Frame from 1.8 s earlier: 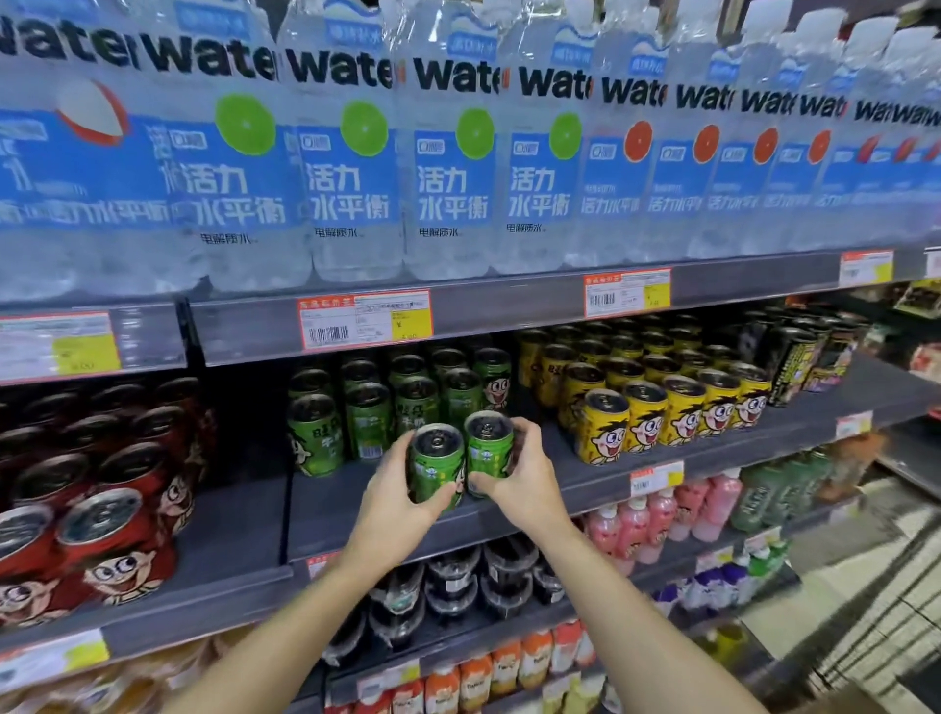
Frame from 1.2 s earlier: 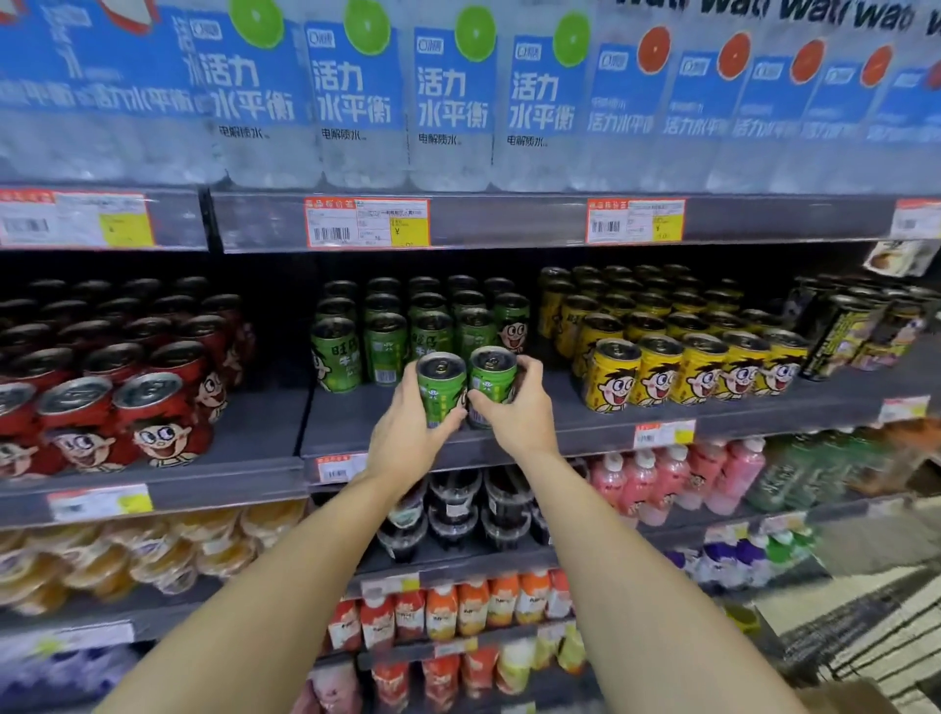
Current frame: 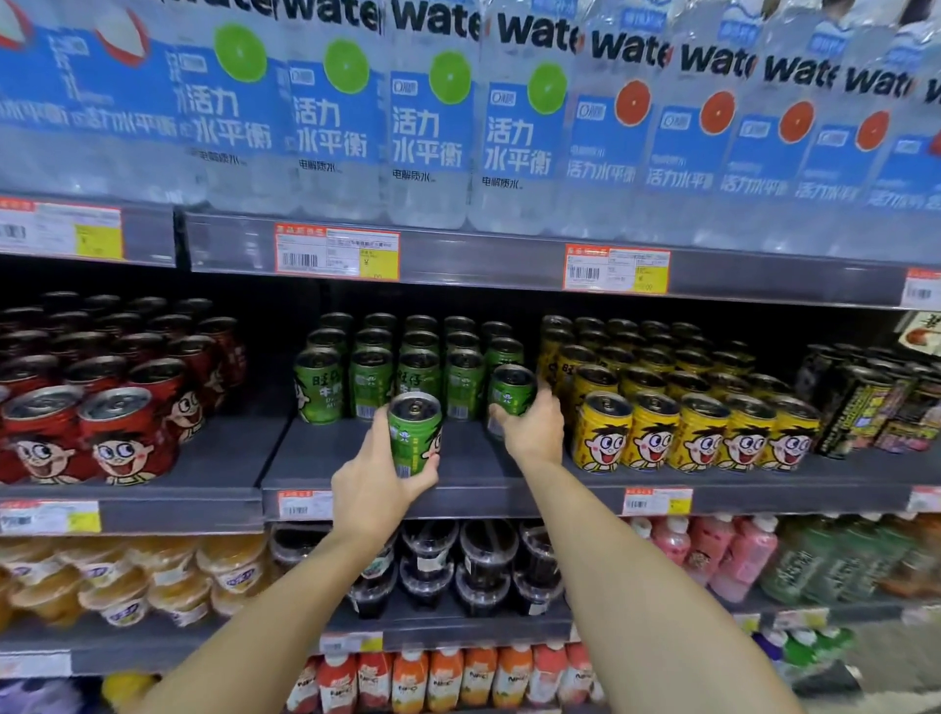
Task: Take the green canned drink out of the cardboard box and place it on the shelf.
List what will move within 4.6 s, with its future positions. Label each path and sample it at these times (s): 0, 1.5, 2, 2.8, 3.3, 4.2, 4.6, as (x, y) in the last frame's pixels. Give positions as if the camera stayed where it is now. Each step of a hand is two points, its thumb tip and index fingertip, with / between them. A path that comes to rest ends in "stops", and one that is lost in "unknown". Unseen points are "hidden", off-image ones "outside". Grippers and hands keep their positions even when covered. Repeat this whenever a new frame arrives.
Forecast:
green drink can: (415, 433) (417, 429) (406, 429) (308, 415) stops
left hand: (433, 454)/(391, 405) (435, 451)/(388, 400) (425, 449)/(383, 401) (333, 427)/(287, 407) (334, 421)/(289, 403) (350, 523)/(327, 457) (362, 553)/(345, 484)
right hand: (493, 405)/(531, 382) (442, 455)/(480, 417) (435, 477)/(463, 446) (435, 471)/(459, 449) (435, 470)/(461, 448) (436, 479)/(462, 451) (443, 535)/(479, 475)

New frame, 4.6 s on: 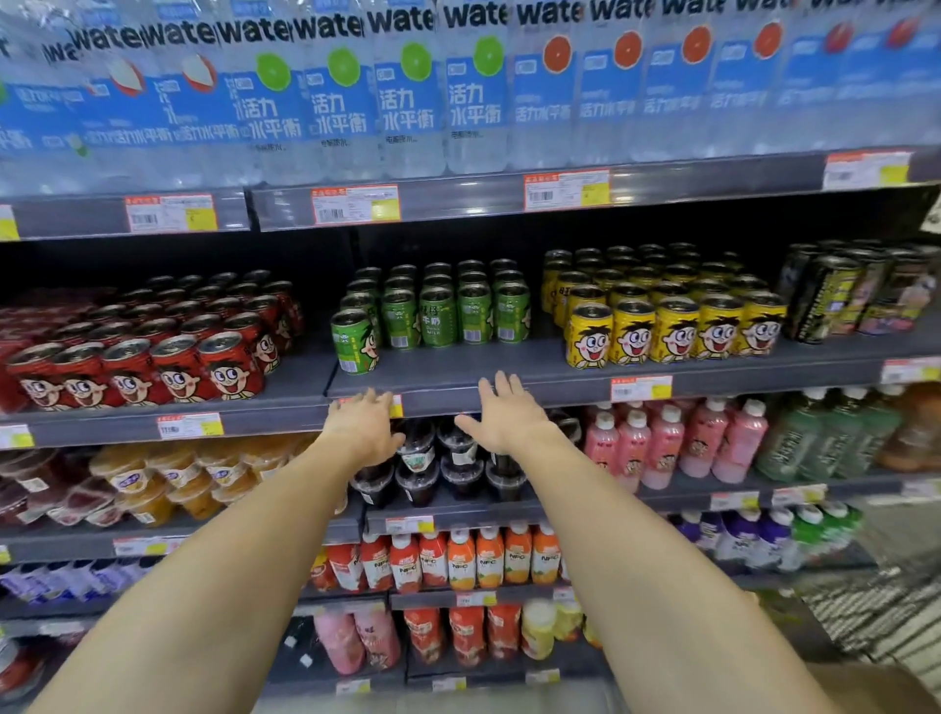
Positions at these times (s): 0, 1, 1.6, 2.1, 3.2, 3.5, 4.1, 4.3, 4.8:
left hand: (403, 432)/(387, 389) outside/(479, 673) outside outside outside outside outside outside outside
right hand: (460, 415)/(488, 376) outside outside outside outside outside outside outside outside

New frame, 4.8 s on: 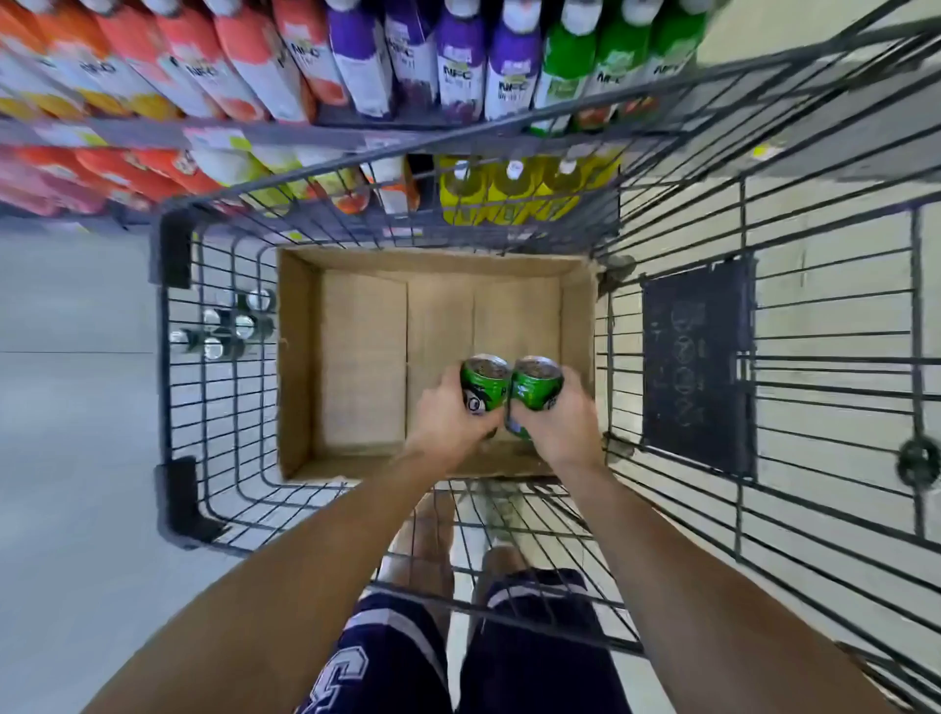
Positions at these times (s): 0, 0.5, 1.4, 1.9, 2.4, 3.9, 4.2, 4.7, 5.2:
green drink can: (484, 386) (271, 403) hidden hidden hidden hidden hidden hidden hidden
green drink can: (534, 390) (426, 341) hidden hidden hidden hidden hidden hidden hidden
left hand: (512, 408)/(474, 379) (341, 435)/(230, 334) unknown
right hand: (509, 409)/(544, 381) (387, 405)/(444, 269) unknown

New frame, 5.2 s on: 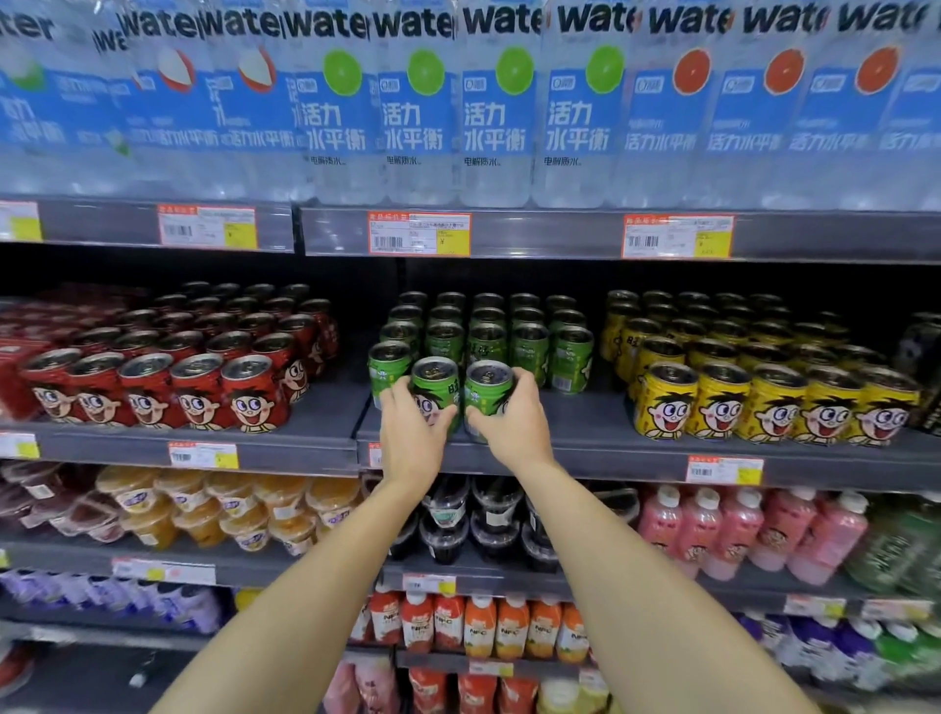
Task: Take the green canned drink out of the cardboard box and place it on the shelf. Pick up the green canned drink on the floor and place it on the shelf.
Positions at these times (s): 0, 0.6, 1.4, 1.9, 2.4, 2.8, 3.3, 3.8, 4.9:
green drink can: (488, 397) (489, 396) (488, 398) (490, 397) (487, 384) stops
left hand: (452, 404)/(411, 379) (448, 392)/(415, 362) (450, 419)/(416, 414) (437, 453)/(414, 433) (443, 461)/(420, 418) (446, 463)/(420, 416) (448, 464)/(422, 413) (446, 479)/(428, 411) outside
right hand: (466, 407)/(504, 373) (468, 408)/(506, 373) (466, 408)/(505, 373) (470, 408)/(515, 371) (468, 392)/(506, 370) (470, 389)/(506, 368) (468, 425)/(508, 416) (466, 447)/(505, 407) outside

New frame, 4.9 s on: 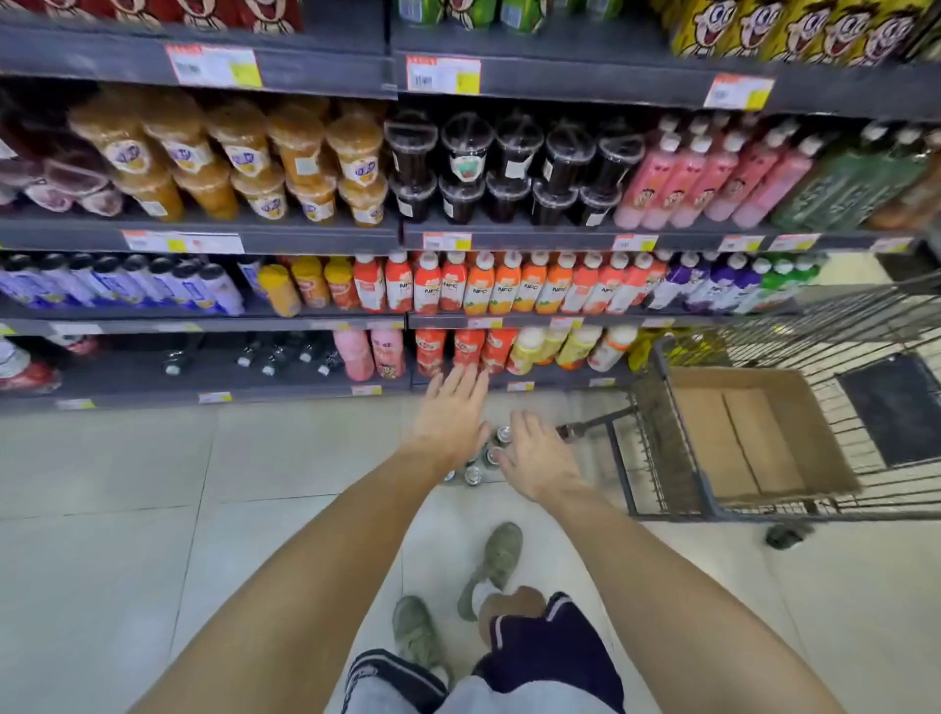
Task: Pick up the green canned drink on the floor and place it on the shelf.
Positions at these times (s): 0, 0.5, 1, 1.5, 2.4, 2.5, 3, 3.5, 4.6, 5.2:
green drink can: (448, 476) (448, 476) (448, 476) (448, 476) (446, 474) (447, 475) (447, 445) (455, 350) (455, 107) outside
green drink can: (473, 474) (473, 474) (473, 474) (473, 474) (472, 475) (473, 475) (480, 446) (506, 356) (555, 125) outside
left hand: (488, 420)/(481, 367) (483, 479)/(469, 430) (475, 482)/(469, 451) (460, 484)/(457, 459) (442, 482)/(446, 462) (443, 484)/(446, 464) (454, 458)/(443, 431) (470, 367)/(449, 336) (481, 121)/(451, 60) outside
right hand: (497, 447)/(516, 415) (508, 467)/(527, 432) (489, 478)/(506, 458) (466, 482)/(477, 461) (468, 483)/(478, 467) (468, 482)/(479, 467) (472, 454)/(487, 439) (491, 363)/(515, 350) (548, 115)/(573, 84) outside

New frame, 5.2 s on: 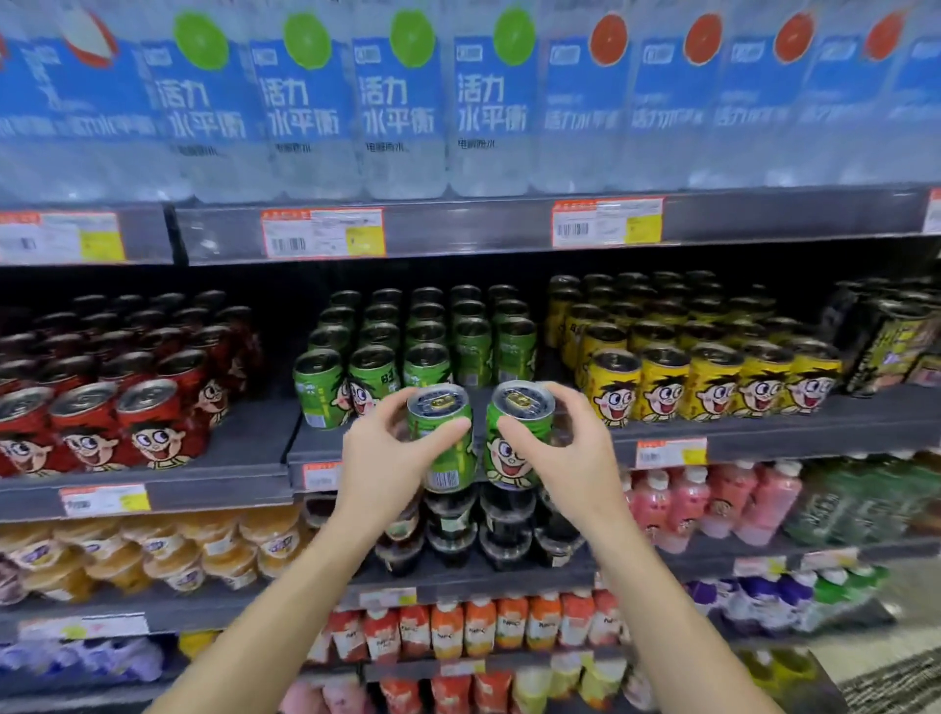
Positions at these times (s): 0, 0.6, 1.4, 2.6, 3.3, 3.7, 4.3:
green drink can: (441, 436) (469, 388) (479, 399) (479, 376) stops
green drink can: (518, 433) (524, 385) (527, 394) (528, 399) (528, 399) (529, 399) (527, 389)
left hand: (467, 422)/(431, 386) (494, 373)/(449, 348) (504, 388)/(451, 371) (491, 386)/(450, 353) (488, 411)/(454, 376) (460, 452)/(424, 435) (463, 462)/(422, 440)
right hand: (502, 420)/(525, 390) (510, 367)/(533, 343) (514, 378)/(541, 353) (516, 388)/(538, 361) (516, 388)/(536, 361) (516, 389)/(536, 362) (513, 395)/(549, 365)

